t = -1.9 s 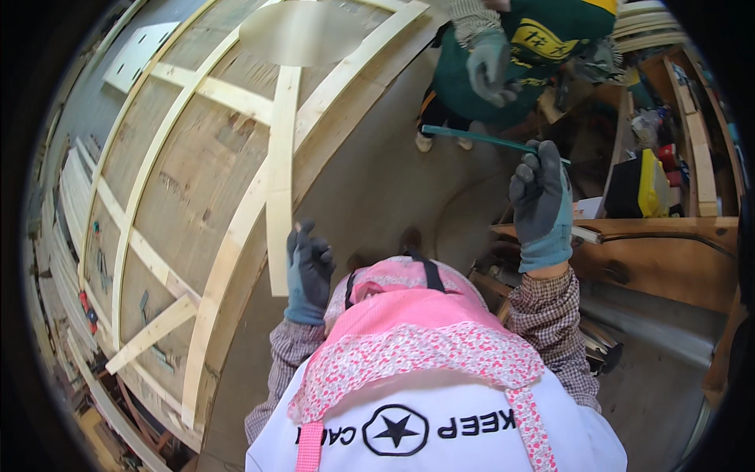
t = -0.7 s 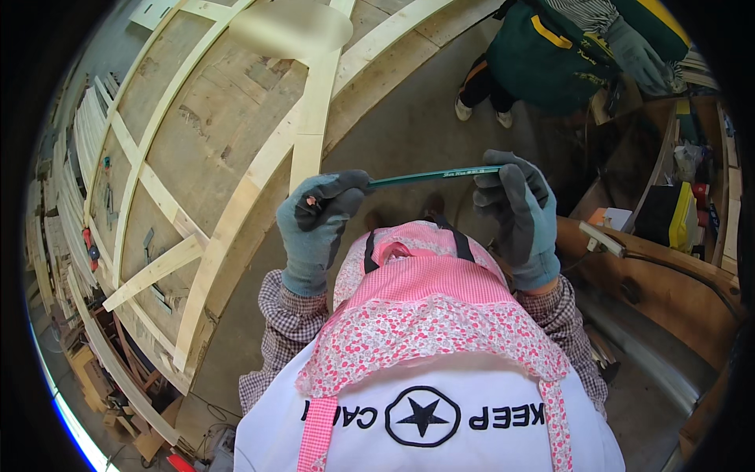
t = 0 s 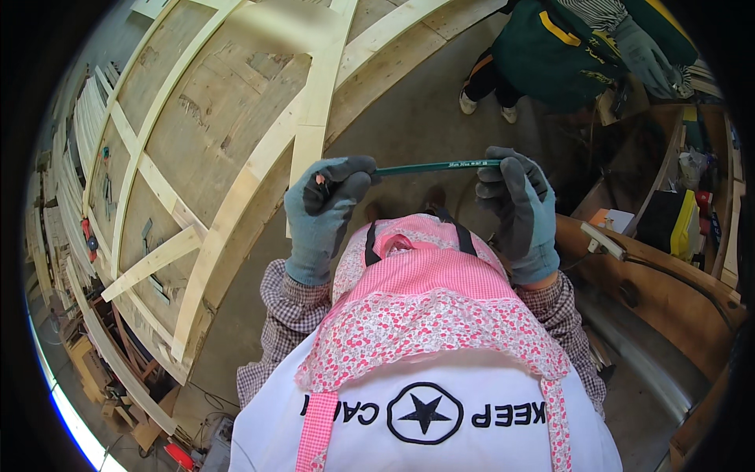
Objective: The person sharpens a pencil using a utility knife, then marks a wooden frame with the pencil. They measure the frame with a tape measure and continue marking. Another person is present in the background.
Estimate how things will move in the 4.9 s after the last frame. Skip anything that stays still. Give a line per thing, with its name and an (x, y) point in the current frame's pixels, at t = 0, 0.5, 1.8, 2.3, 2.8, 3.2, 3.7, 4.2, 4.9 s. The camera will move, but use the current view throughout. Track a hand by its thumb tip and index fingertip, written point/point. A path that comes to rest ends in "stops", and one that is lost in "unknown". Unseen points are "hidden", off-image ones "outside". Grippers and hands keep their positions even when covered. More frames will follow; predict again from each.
long green pencil: (429, 168) (417, 169) (428, 196) (418, 186) (416, 174) hidden hidden hidden hidden
long green pencil: (436, 165) (426, 171) (640, 143) (716, 151) hidden hidden hidden hidden hidden
short pencil stub: (323, 184) (341, 165) hidden hidden hidden hidden hidden hidden hidden
left hand: (360, 179)/(361, 164) (374, 157)/(385, 148) (415, 163)/(422, 161) (400, 161)/(401, 162) (395, 140)/(399, 143) (417, 128)/(412, 121) (454, 141)/(450, 132) (432, 156)/(432, 150) (442, 144)/(432, 138)
right hand: (511, 162)/(494, 154) (480, 182)/(464, 192) (667, 161)/(657, 137) unknown

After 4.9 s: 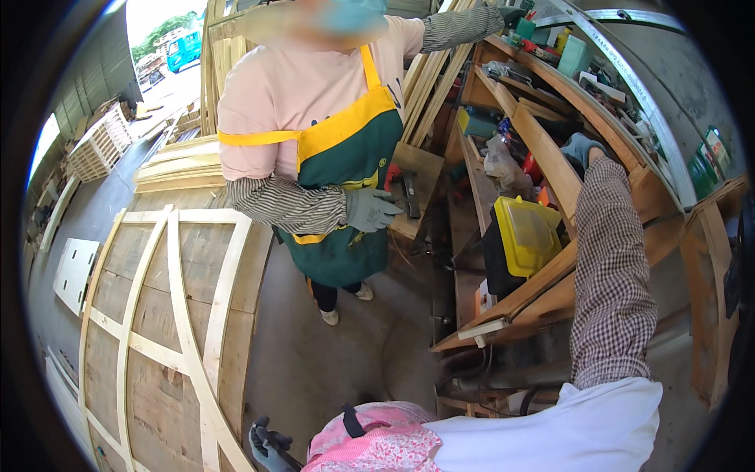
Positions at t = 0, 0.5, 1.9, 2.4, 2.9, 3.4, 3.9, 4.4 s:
green and black utility knife: hidden (562, 119) hidden (532, 471) outside outside outside outside
left hand: (257, 429)/(262, 420) (252, 428)/(258, 420) outside outside outside outside/(372, 470) outside outside
right hand: (556, 156)/(570, 149) (567, 121)/(571, 115) (594, 325)/(582, 304) (573, 452)/(559, 443) outside outside outside outside

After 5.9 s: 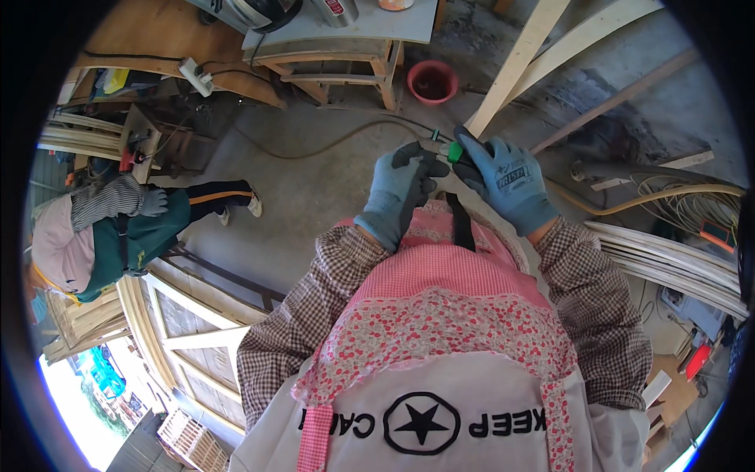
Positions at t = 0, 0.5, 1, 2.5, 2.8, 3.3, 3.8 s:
long green pencil: (422, 177) (419, 197) (422, 191) (425, 196) (422, 198) (420, 203) (429, 200)
green and black utility knife: (467, 160) (516, 135) (482, 145) (468, 176) (468, 164) (477, 167) (519, 139)
left hand: (426, 154)/(432, 151) (422, 176)/(434, 166) (433, 173)/(444, 168) (428, 171)/(440, 168) (428, 162)/(438, 167) (427, 171)/(438, 167) (441, 174)/(453, 175)
right hand: (466, 177)/(461, 132) (511, 144)/(513, 112) (486, 160)/(484, 124) (466, 194)/(459, 151) (466, 177)/(459, 138) (477, 183)/(472, 141) (514, 146)/(520, 119)

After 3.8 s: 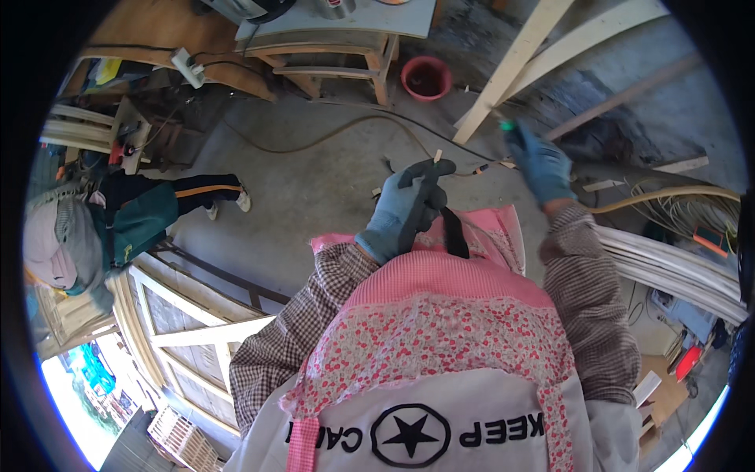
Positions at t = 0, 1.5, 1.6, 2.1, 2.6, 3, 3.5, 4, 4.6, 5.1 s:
green and black utility knife: (514, 138) (474, 146) (496, 136) (465, 169) (471, 164) (470, 168) (547, 136) (474, 179) (477, 172) (535, 138)
right hand: (509, 145)/(516, 118) (482, 158)/(484, 121) (491, 150)/(496, 116) (463, 187)/(456, 142) (471, 179)/(468, 134) (465, 186)/(462, 139) (530, 150)/(536, 117) (469, 198)/(465, 149) (476, 189)/(474, 143) (520, 147)/(527, 115)

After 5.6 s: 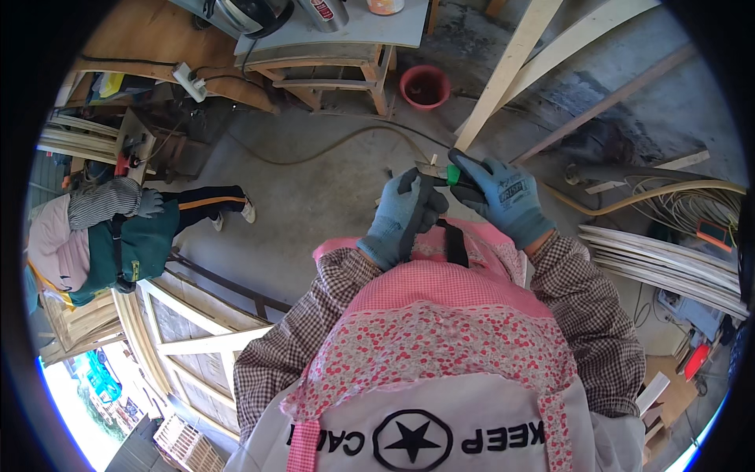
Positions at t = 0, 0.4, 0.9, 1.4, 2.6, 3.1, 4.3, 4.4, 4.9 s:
green and black utility knife: (465, 181) (468, 178) (480, 167) (472, 186) (518, 145) (480, 162) (479, 161) (532, 140) (470, 181)
left hand: (427, 171)/(441, 183) (426, 173)/(439, 182) (437, 180)/(452, 187) (437, 177)/(446, 192) (432, 175)/(444, 180) (437, 171)/(449, 180) (445, 178)/(454, 183) (439, 175)/(450, 180) (432, 168)/(442, 178)
right hand: (466, 193)/(459, 150) (469, 189)/(468, 144) (486, 178)/(488, 142) (469, 206)/(466, 158) (510, 161)/(516, 122) (480, 174)/(482, 133) (487, 173)/(489, 133) (512, 155)/(520, 121) (466, 201)/(463, 149)

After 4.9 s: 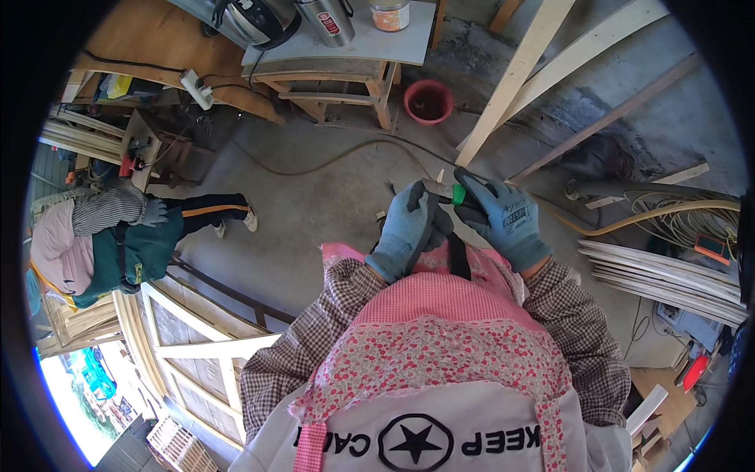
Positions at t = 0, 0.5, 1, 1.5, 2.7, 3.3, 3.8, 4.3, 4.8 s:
green and black utility knife: (470, 201) (476, 192) (516, 170) (473, 198) (470, 197) (470, 206) (555, 162) (472, 193) (484, 190)
right hand: (465, 220)/(463, 170) (475, 208)/(474, 160) (499, 184)/(507, 145) (469, 218)/(466, 168) (474, 206)/(475, 164) (466, 225)/(465, 176) (539, 167)/(552, 142) (468, 210)/(467, 165) (479, 201)/(486, 157)

